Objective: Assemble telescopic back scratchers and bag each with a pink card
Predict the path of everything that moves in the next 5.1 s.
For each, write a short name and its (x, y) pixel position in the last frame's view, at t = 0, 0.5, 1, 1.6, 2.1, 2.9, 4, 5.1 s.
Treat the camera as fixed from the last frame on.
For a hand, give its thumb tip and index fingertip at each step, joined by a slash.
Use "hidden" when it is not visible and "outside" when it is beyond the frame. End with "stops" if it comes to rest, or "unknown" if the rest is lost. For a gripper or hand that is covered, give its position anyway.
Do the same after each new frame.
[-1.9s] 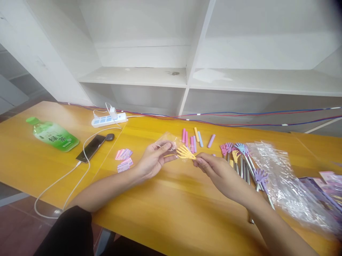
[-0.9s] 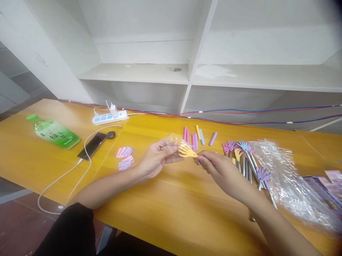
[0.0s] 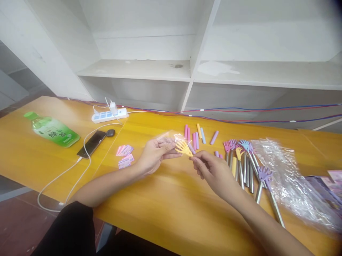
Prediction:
yellow back scratcher with yellow handle: (191, 154) (192, 156) (182, 150) (176, 153) (170, 148) (170, 150) (173, 144) (174, 139)
clear plastic bag: (171, 141) (175, 144) (160, 132) (161, 144) (159, 135) (167, 147) (171, 140) (170, 130)
left hand: (177, 143)/(178, 144) (184, 152)/(185, 151) (172, 139)/(167, 138) (181, 157)/(177, 150) (187, 167)/(183, 158) (188, 177)/(185, 170) (187, 164)/(185, 162) (190, 172)/(189, 161)
right hand: (192, 158)/(195, 166) (193, 157)/(197, 157) (194, 164)/(196, 162) (190, 167)/(190, 164) (194, 173)/(189, 170) (189, 177)/(187, 168) (186, 166)/(186, 167) (182, 164)/(190, 162)

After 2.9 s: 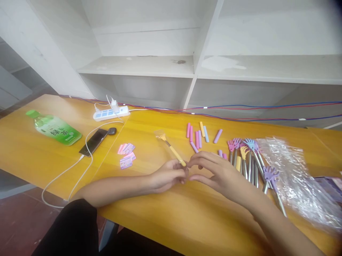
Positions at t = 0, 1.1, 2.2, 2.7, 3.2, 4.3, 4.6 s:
yellow back scratcher with yellow handle: (172, 149) (176, 142) (176, 138) (174, 138) (174, 139) (176, 136) (177, 137)
clear plastic bag: (169, 146) (173, 138) (172, 128) (170, 130) (169, 130) (173, 127) (175, 130)
left hand: (191, 177)/(187, 169) (189, 163)/(187, 161) (193, 171)/(192, 160) (193, 169)/(190, 161) (191, 167)/(189, 159) (191, 168)/(190, 153) (191, 167)/(188, 154)
right hand: (191, 177)/(189, 168) (188, 166)/(189, 166) (185, 164)/(193, 161) (185, 161)/(192, 167) (187, 160)/(190, 165) (188, 159)/(189, 164) (186, 161)/(189, 167)

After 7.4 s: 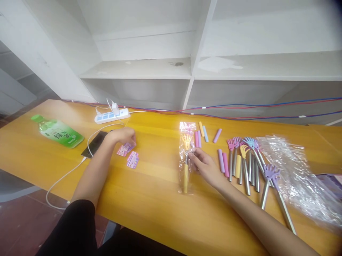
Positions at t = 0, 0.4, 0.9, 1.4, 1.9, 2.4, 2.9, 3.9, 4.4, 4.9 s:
yellow back scratcher with yellow handle: (186, 163) (179, 166) (177, 175) (174, 176) (164, 182) (164, 192) (165, 191) (169, 193) stops
clear plastic bag: (186, 158) (179, 162) (177, 170) (175, 171) (167, 177) (166, 187) (166, 187) (170, 187) stops
pink card: (130, 146) (173, 153) (182, 161) (193, 155) (190, 157) (196, 147) (188, 151) (185, 154) (183, 156) (184, 157)
left hand: (134, 145)/(133, 145) (175, 146)/(171, 148) (183, 152)/(176, 153) (178, 152)/(180, 134) (182, 157)/(188, 142) (183, 158)/(189, 147) (176, 150)/(191, 146) (172, 149)/(190, 143) stops
right hand: (188, 153)/(193, 159) (182, 158)/(184, 163) (184, 161)/(186, 159) (191, 155)/(191, 151) (195, 157)/(195, 157) (198, 152)/(204, 147) (195, 154)/(194, 151) (196, 159)/(188, 150) (194, 162)/(187, 151) (192, 162)/(188, 153)

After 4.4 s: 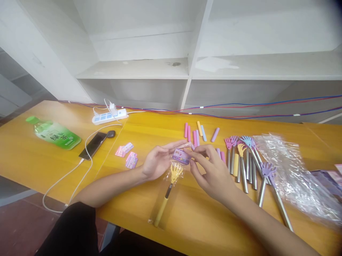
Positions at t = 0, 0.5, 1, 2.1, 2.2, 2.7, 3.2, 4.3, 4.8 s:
yellow back scratcher with yellow handle: (167, 194) (167, 194) (166, 195) (166, 192) (166, 192) (165, 193) (164, 191) (160, 194) (162, 195)
left hand: (169, 149)/(187, 142) (169, 150)/(188, 142) (173, 152)/(191, 146) (184, 159)/(187, 161) (185, 159)/(187, 161) (184, 161)/(188, 161) (182, 160)/(186, 159) (187, 166)/(187, 165) (186, 163)/(186, 164)
right hand: (192, 161)/(185, 151) (191, 162)/(186, 153) (194, 157)/(194, 148) (190, 158)/(182, 152) (190, 160)/(182, 154) (187, 163)/(193, 168) (189, 168)/(189, 164) (191, 172)/(192, 170) (190, 170)/(193, 170)

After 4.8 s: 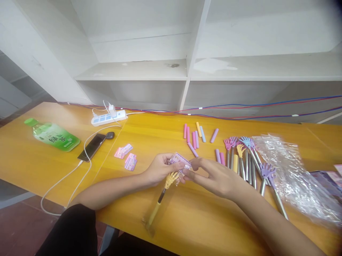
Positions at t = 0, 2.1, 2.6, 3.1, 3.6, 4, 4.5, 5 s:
yellow back scratcher with yellow handle: (161, 197) (302, 179) hidden hidden hidden hidden hidden hidden
clear plastic bag: (163, 193) (299, 170) hidden hidden hidden hidden hidden hidden
pink card: (181, 164) (287, 130) hidden hidden hidden hidden hidden hidden
yellow handle sleeve: (236, 164) (236, 164) (236, 164) (236, 164) (236, 164) (236, 164) (236, 164) (240, 172)
left hand: (185, 165)/(185, 166) (178, 163)/(180, 163) (177, 157)/(179, 164) (177, 163)/(175, 163) stops
right hand: (189, 172)/(192, 172) (281, 176)/(280, 175) unknown

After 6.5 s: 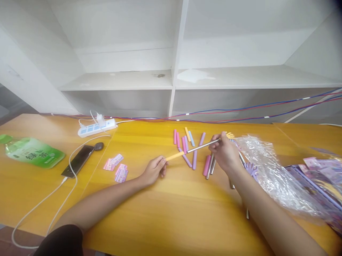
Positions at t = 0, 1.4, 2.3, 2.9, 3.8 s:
metal shaft with yellow claw: (211, 143) (210, 145) (206, 146) (204, 148) (199, 152)
right hand: (223, 128)/(215, 139) (218, 132)/(213, 142) (212, 136)/(206, 146) (207, 139)/(201, 149) (199, 145)/(191, 154)

